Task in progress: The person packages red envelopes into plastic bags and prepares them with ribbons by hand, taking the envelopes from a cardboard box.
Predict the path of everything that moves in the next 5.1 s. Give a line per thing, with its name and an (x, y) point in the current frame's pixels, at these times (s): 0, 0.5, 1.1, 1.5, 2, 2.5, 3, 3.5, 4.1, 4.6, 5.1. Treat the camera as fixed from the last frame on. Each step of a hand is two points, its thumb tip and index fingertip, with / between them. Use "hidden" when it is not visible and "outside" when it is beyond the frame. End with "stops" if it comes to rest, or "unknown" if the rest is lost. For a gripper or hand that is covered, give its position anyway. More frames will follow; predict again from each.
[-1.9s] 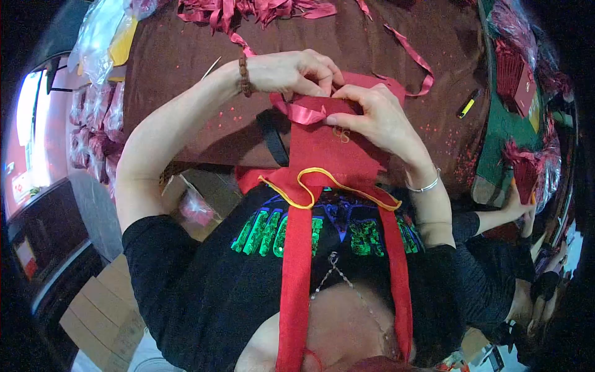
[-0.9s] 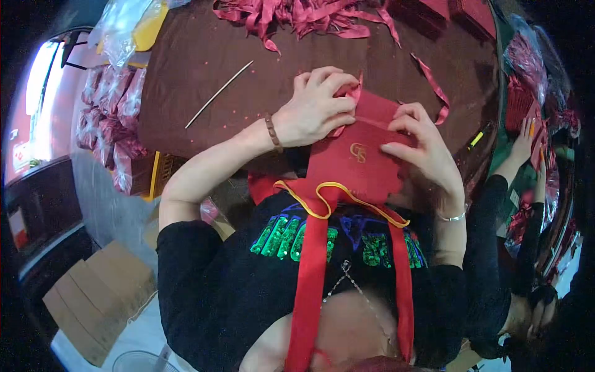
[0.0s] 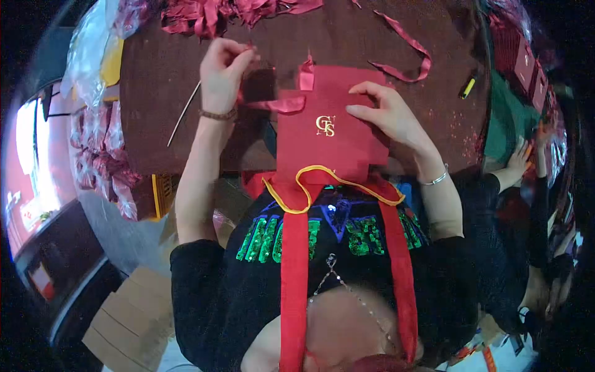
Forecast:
red paper gift bag with gold logo: (323, 131) (330, 134) (331, 135) (334, 138) (337, 143) (337, 147) (329, 142) (314, 145) (314, 148) (313, 144) (317, 147)
pink satin ribbon: (274, 105) (310, 70) (312, 68) (311, 71) (315, 73) (316, 74) (313, 106) (310, 138) (308, 138) (317, 120) (330, 117)
left hand: (249, 51)/(247, 51) (328, 102)/(332, 93) (335, 100)/(335, 94) (342, 107)/(338, 104) (336, 113)/(335, 113) (340, 112)/(336, 111) (342, 108)/(336, 95) (337, 98)/(324, 101) (344, 112)/(331, 117) (339, 59)/(330, 61) (318, 134)/(318, 119)
right hand: (350, 110)/(350, 95) (355, 110)/(348, 97) (357, 105)/(347, 98) (357, 106)/(346, 97) (357, 119)/(349, 103) (356, 120)/(346, 101) (356, 115)/(345, 95) (352, 122)/(350, 108) (351, 125)/(352, 109) (350, 128)/(345, 113) (346, 124)/(343, 109)

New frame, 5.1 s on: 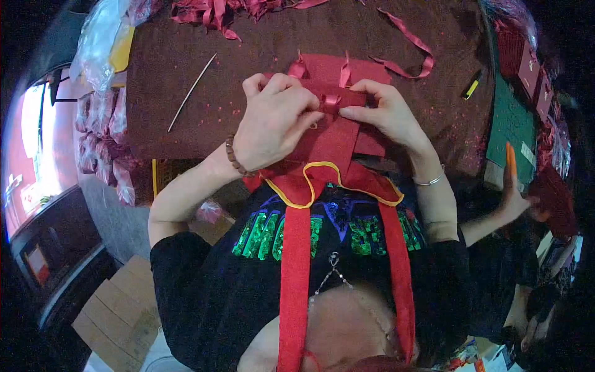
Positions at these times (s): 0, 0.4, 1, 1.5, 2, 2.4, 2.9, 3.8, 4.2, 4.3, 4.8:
pink satin ribbon: (327, 103) (316, 115) (322, 109) (321, 110) (310, 135) (309, 137) (311, 134) (315, 124) (333, 116) (330, 114) (322, 130)
left hand: (315, 120)/(315, 104) (291, 126)/(294, 119) (317, 121)/(312, 104) (311, 125)/(325, 110) (336, 69)/(346, 64) (330, 82)/(339, 79) (349, 71)/(336, 70) (347, 55)/(326, 53) (322, 142)/(319, 130) (318, 138)/(316, 128) (306, 90)/(302, 82)

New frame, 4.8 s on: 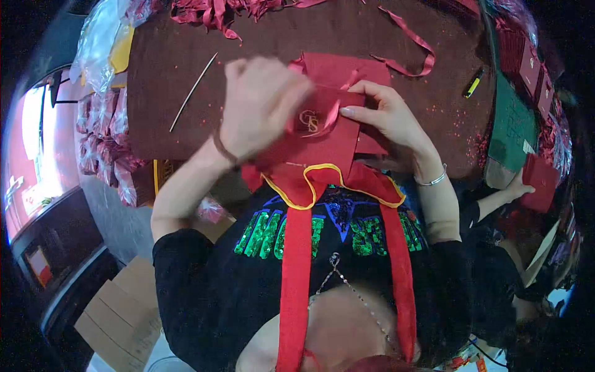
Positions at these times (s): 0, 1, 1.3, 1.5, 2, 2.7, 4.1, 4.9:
red paper gift bag with gold logo: (311, 133) (303, 136) (303, 135) (300, 131) (303, 117) (300, 136) (329, 112) (339, 110)
pink satin ribbon: (324, 128) (302, 138) (302, 135) (312, 94) (323, 82) (335, 74) (319, 49) (332, 49)
left hand: (307, 89)/(303, 80) (342, 56)/(344, 45) (355, 68)/(360, 59) (351, 18)/(354, 16) outside (321, 109)/(328, 57) (314, 87)/(303, 56) (304, 10)/(298, 5)
right hand: (346, 112)/(341, 99) (340, 114)/(337, 103) (340, 116)/(338, 106) (340, 116)/(339, 107) (349, 114)/(349, 99) (350, 118)/(349, 99) (344, 85)/(344, 67) (343, 91)/(345, 75)

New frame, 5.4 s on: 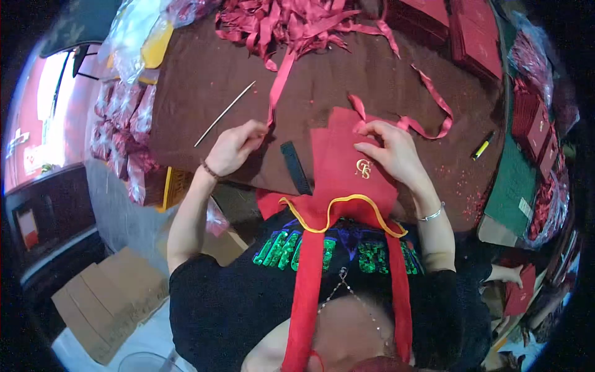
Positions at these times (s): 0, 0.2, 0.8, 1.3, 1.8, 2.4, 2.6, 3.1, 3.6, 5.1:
red paper gift bag with gold logo: (355, 167) (354, 167) (353, 173) (358, 174) (357, 178) (357, 180) stops
pink satin ribbon: (278, 86) (255, 100) (234, 122) (252, 140) (270, 141) (277, 136) (273, 137) (275, 139) (278, 136) (288, 135)
left hand: (259, 141)/(263, 131) (228, 162)/(234, 150) (289, 65)/(281, 60) (323, 129)/(328, 120) (341, 149)/(339, 146) (347, 151)/(345, 149) (341, 149)/(336, 147) (345, 151)/(340, 150) (342, 157)/(343, 152) (342, 161)/(347, 157)
right hand: (361, 147)/(364, 132) (360, 148)/(363, 133) (363, 150)/(364, 137) (366, 152)/(363, 137) (361, 157)/(357, 139) (360, 158)/(354, 142) (361, 158)/(353, 143) (360, 157)/(353, 141) (360, 157)/(353, 143) (361, 160)/(352, 146)

